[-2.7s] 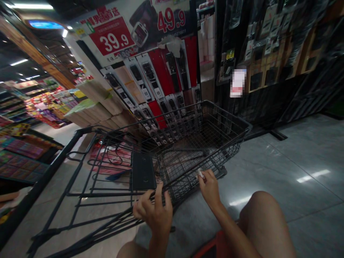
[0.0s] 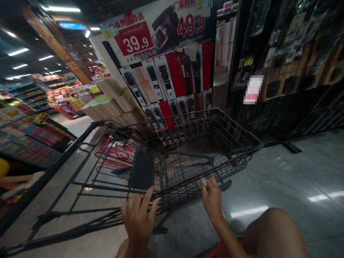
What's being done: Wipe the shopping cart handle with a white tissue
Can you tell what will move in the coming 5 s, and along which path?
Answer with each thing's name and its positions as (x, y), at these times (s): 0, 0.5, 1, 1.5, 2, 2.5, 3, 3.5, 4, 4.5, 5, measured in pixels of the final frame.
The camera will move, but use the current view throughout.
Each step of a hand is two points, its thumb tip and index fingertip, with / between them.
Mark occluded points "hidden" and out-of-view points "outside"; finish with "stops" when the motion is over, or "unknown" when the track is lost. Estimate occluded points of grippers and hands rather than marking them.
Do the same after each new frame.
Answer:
crumpled white tissue: (204, 183) (207, 185) (211, 180) (210, 179) (210, 180) (213, 184) (216, 177) (216, 176) (216, 177) (216, 178) (226, 175)
left hand: (157, 197)/(152, 189) (156, 197)/(151, 188) (181, 185)/(175, 178) (181, 185)/(175, 180) (181, 186)/(175, 181) (181, 186)/(175, 181) (181, 186)/(175, 180) (180, 186)/(176, 180) (197, 181)/(191, 175) (195, 180)/(190, 176) (196, 180)/(195, 173)
right hand: (202, 182)/(199, 184) (208, 185)/(204, 185) (207, 179)/(205, 180) (207, 178)/(204, 181) (208, 180)/(206, 180) (213, 186)/(211, 184) (214, 177)/(212, 176) (212, 174)/(211, 177) (214, 175)/(212, 179) (216, 178)/(213, 179) (223, 175)/(222, 175)

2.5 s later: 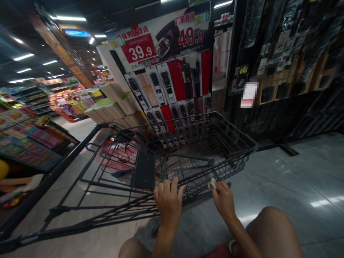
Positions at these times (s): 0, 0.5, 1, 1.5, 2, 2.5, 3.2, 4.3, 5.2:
crumpled white tissue: (212, 183) (216, 177) (215, 175) (215, 176) (215, 178) (224, 174) (222, 172) (221, 175) (219, 176)
black wire shopping cart: (153, 171) (153, 172) (153, 172) (156, 169) (157, 169) (155, 170) (153, 171) (156, 164) (157, 160)
left hand: (182, 184)/(176, 179) (182, 184)/(176, 179) (181, 184)/(177, 178) (197, 179)/(192, 174) (196, 178)/(191, 174) (196, 178)/(195, 172) (209, 174)/(209, 166) (203, 175)/(204, 168) (197, 176)/(197, 171)
right hand: (212, 185)/(210, 184) (213, 176)/(212, 176) (212, 173)/(210, 176) (213, 174)/(211, 178) (215, 178)/(212, 178) (222, 174)/(221, 175) (218, 171)/(217, 175) (222, 178)/(219, 176) (218, 176)/(214, 176)

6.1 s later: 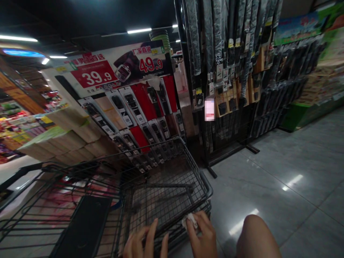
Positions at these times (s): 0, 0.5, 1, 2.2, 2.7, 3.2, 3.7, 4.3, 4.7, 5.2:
crumpled white tissue: (189, 221) (184, 234) (186, 228) (191, 216) (189, 216) (196, 212) (194, 208) (197, 211) (203, 204) (202, 211)
black wire shopping cart: (114, 211) (111, 215) (110, 216) (113, 213) (110, 215) (109, 216) (110, 214) (107, 216) (99, 219) (96, 223)
right hand: (189, 220)/(186, 222) (184, 233)/(179, 232) (189, 231)/(184, 228) (192, 217)/(187, 217) (192, 219)/(186, 214) (194, 208)/(192, 210) (192, 205)/(189, 205) (199, 214)/(194, 211) (200, 205)/(199, 200) (202, 210)/(202, 211)

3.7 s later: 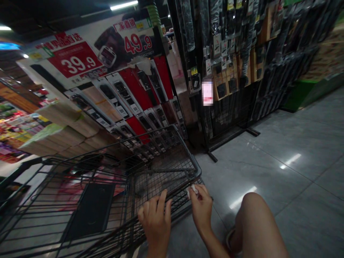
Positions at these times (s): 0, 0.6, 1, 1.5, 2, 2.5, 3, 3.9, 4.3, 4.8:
crumpled white tissue: (193, 190) (197, 193) (202, 186) (201, 193) (202, 179) (198, 165) (202, 178) (189, 180) (188, 179) (199, 202)
black wire shopping cart: (110, 201) (108, 203) (101, 206) (99, 210) (93, 211) (88, 215) (83, 222) (89, 214) stops
left hand: (167, 199)/(165, 191) (167, 200)/(165, 193) (166, 202)/(166, 193) (166, 204)/(168, 195) (167, 206)/(169, 197) (169, 207)/(169, 197) (166, 216)/(168, 203) (191, 212)/(189, 201) (192, 212)/(190, 202) (190, 213)/(189, 200)
right hand: (191, 187)/(188, 188) (198, 195)/(194, 193) (199, 187)/(199, 183) (200, 191)/(201, 193) (210, 184)/(200, 179) (203, 165)/(195, 164) (209, 181)/(199, 179) (191, 183)/(187, 182) (191, 182)/(186, 181) (202, 206)/(200, 207)

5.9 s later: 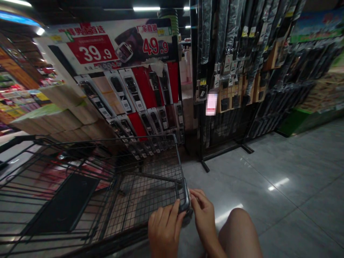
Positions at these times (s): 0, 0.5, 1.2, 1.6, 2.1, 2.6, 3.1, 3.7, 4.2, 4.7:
crumpled white tissue: (190, 194) (189, 194) (191, 209) (192, 204) (188, 210) (189, 206) (198, 199) (194, 198) (189, 193) (190, 195)
black wire shopping cart: (95, 201) (96, 201) (97, 203) (98, 202) (100, 201) (99, 202) (99, 203) (101, 201) stops
left hand: (180, 212)/(179, 202) (180, 211)/(179, 201) (183, 204)/(184, 192) (175, 203)/(173, 194) (174, 205)/(173, 206) (175, 204)/(174, 202) (175, 205)/(174, 202) (173, 207)/(172, 205) (167, 215)/(167, 213) (167, 216)/(167, 212)
right hand: (191, 195)/(187, 192) (191, 196)/(185, 193) (192, 202)/(189, 200) (195, 199)/(193, 195) (188, 205)/(186, 200) (190, 210)/(188, 203) (199, 201)/(197, 196) (194, 196)/(189, 193) (190, 198)/(183, 190) (191, 197)/(185, 193)

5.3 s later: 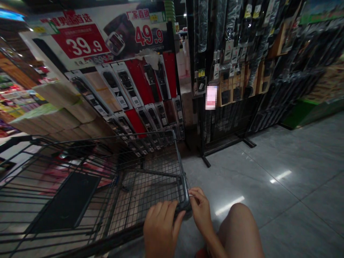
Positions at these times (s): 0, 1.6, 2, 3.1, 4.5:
crumpled white tissue: (190, 196) (192, 181) (203, 177) (179, 177) (160, 182)
black wire shopping cart: (97, 201) (75, 209) (61, 220) (61, 217) (88, 185)
left hand: (181, 211)/(179, 206) (198, 198)/(187, 192) (181, 204)/(181, 194) (130, 206)/(127, 201) (146, 167)/(144, 163)
right hand: (191, 195)/(186, 195) (193, 186)/(194, 186) (203, 181)/(204, 172) (181, 179)/(179, 174) (159, 177)/(162, 178)

